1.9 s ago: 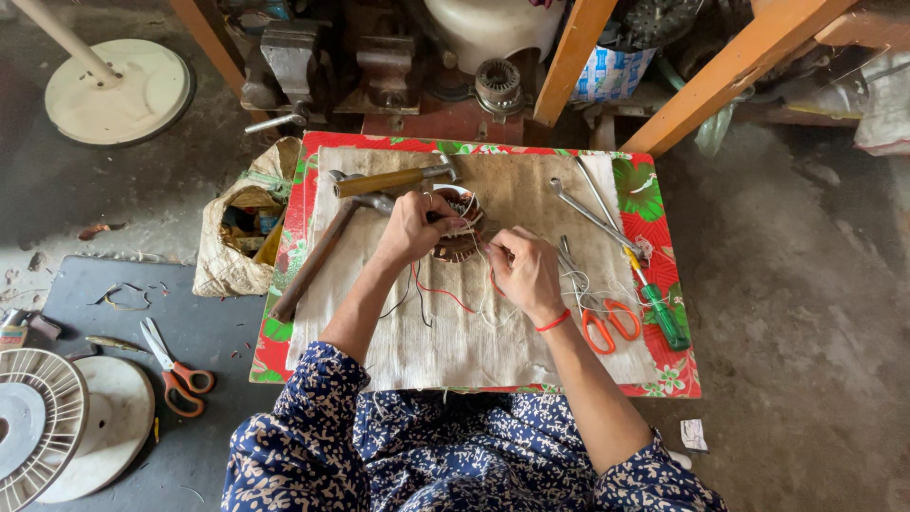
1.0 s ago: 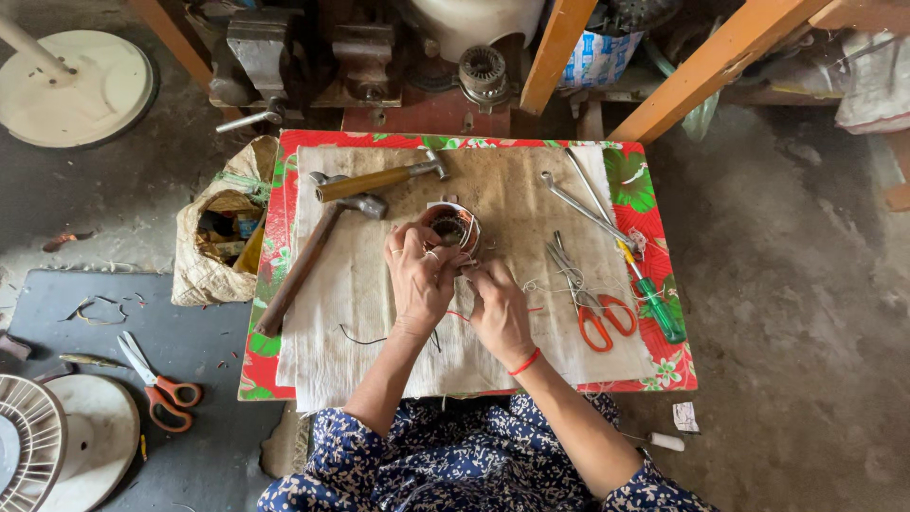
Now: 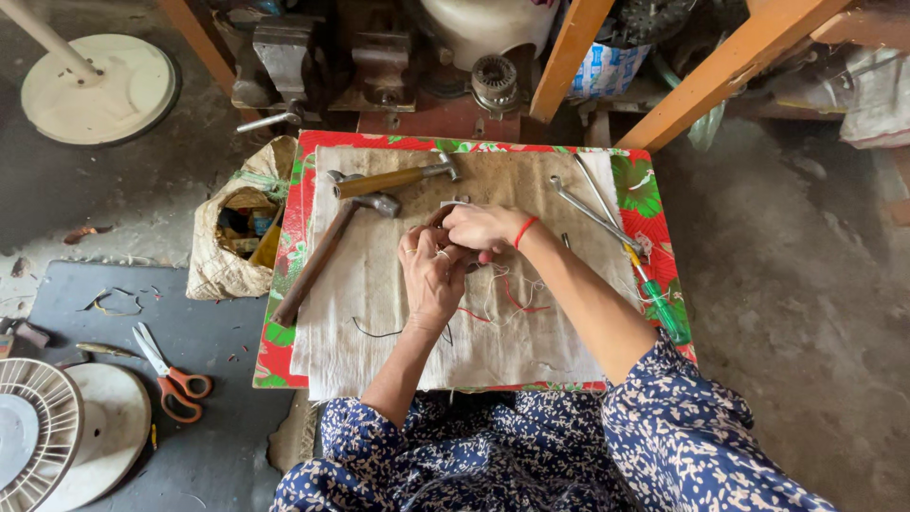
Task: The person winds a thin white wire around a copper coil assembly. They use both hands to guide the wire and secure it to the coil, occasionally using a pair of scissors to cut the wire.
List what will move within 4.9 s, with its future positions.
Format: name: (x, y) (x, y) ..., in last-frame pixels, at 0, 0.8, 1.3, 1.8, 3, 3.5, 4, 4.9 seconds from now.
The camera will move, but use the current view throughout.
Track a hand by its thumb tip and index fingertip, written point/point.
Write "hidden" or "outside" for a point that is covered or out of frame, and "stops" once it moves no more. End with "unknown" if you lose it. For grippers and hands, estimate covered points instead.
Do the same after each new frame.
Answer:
thin white wire: (491, 277) (488, 262) (495, 234) (644, 246) (500, 257) (480, 256) (468, 270) (512, 271)
right hand: (460, 234)/(459, 245) (473, 232)/(465, 227) (525, 211)/(527, 207) (842, 249)/(863, 252) (509, 237)/(514, 233) (494, 252)/(499, 249) (478, 267)/(474, 261) (465, 288)/(455, 277)

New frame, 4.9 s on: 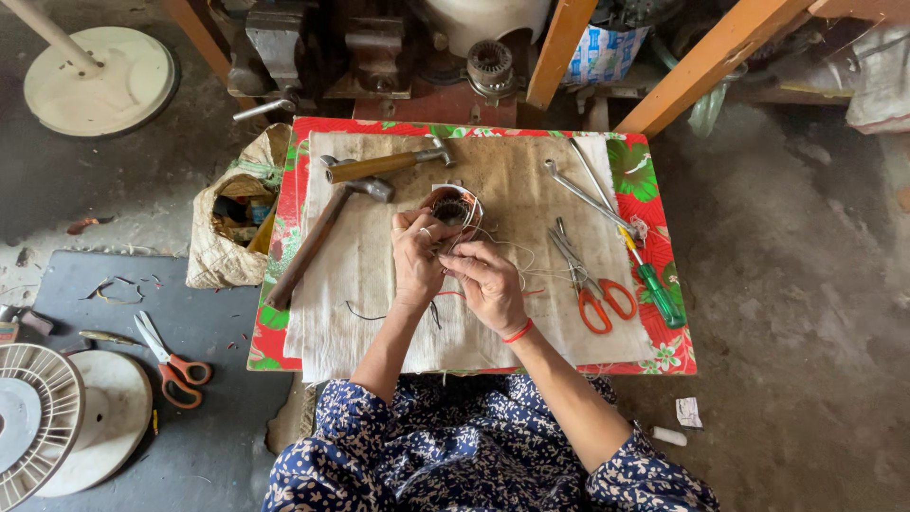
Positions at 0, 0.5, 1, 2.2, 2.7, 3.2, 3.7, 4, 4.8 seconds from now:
thin white wire: (500, 250) (552, 237) hidden (597, 253) (632, 262) (676, 273) (548, 250) (552, 252) (536, 226)
right hand: (455, 267)/(443, 255) (637, 234)/(641, 223) unknown

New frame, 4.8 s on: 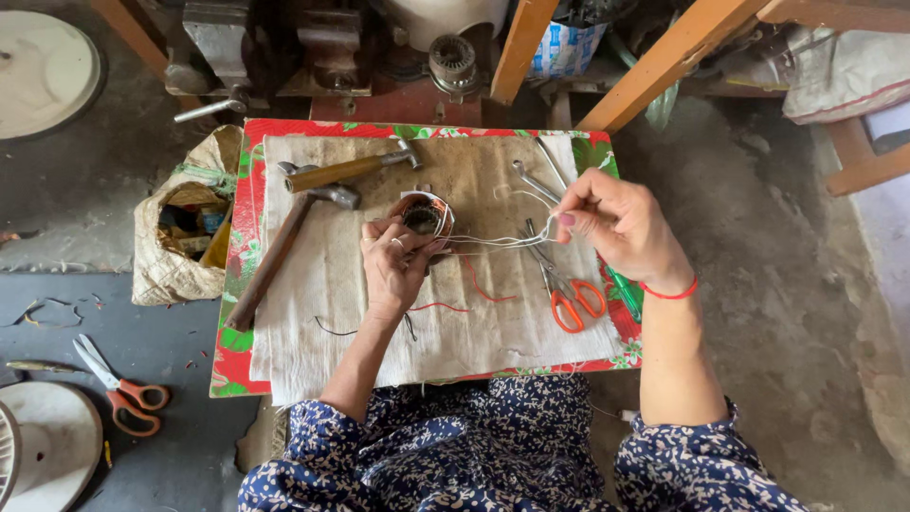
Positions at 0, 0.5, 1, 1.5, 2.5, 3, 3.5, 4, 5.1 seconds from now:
thin white wire: (512, 240) (490, 215) (514, 236) (487, 236) (617, 298) (590, 267) (465, 240) (494, 212) (458, 236)
right hand: (562, 218)/(565, 217) (513, 137)/(509, 134) (510, 136)/(510, 128) (510, 222)/(519, 208) (857, 151)/(836, 157) (694, 111)/(689, 122) (483, 239)/(484, 225) (557, 201)/(552, 209) (462, 238)/(467, 236)

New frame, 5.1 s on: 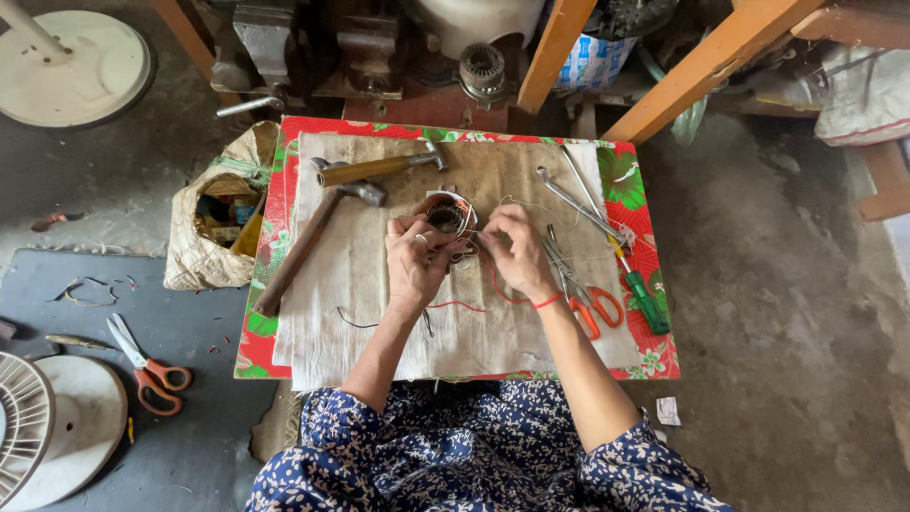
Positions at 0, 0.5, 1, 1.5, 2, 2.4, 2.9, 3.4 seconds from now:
thin white wire: (479, 232) (532, 215) (474, 239) (474, 238) (473, 231) (469, 241) (465, 244) (476, 239)
left hand: (461, 246)/(454, 235) (460, 247)/(454, 236) (458, 246)/(454, 234) (457, 247)/(456, 234) (454, 250)/(456, 236) (445, 251)/(459, 234) stops
right hand: (483, 235)/(488, 232) (593, 198)/(597, 201) (476, 250)/(479, 242) (477, 241)/(483, 244) (476, 234)/(482, 240) (476, 247)/(482, 250) (468, 258)/(473, 262) (491, 232)/(493, 232)

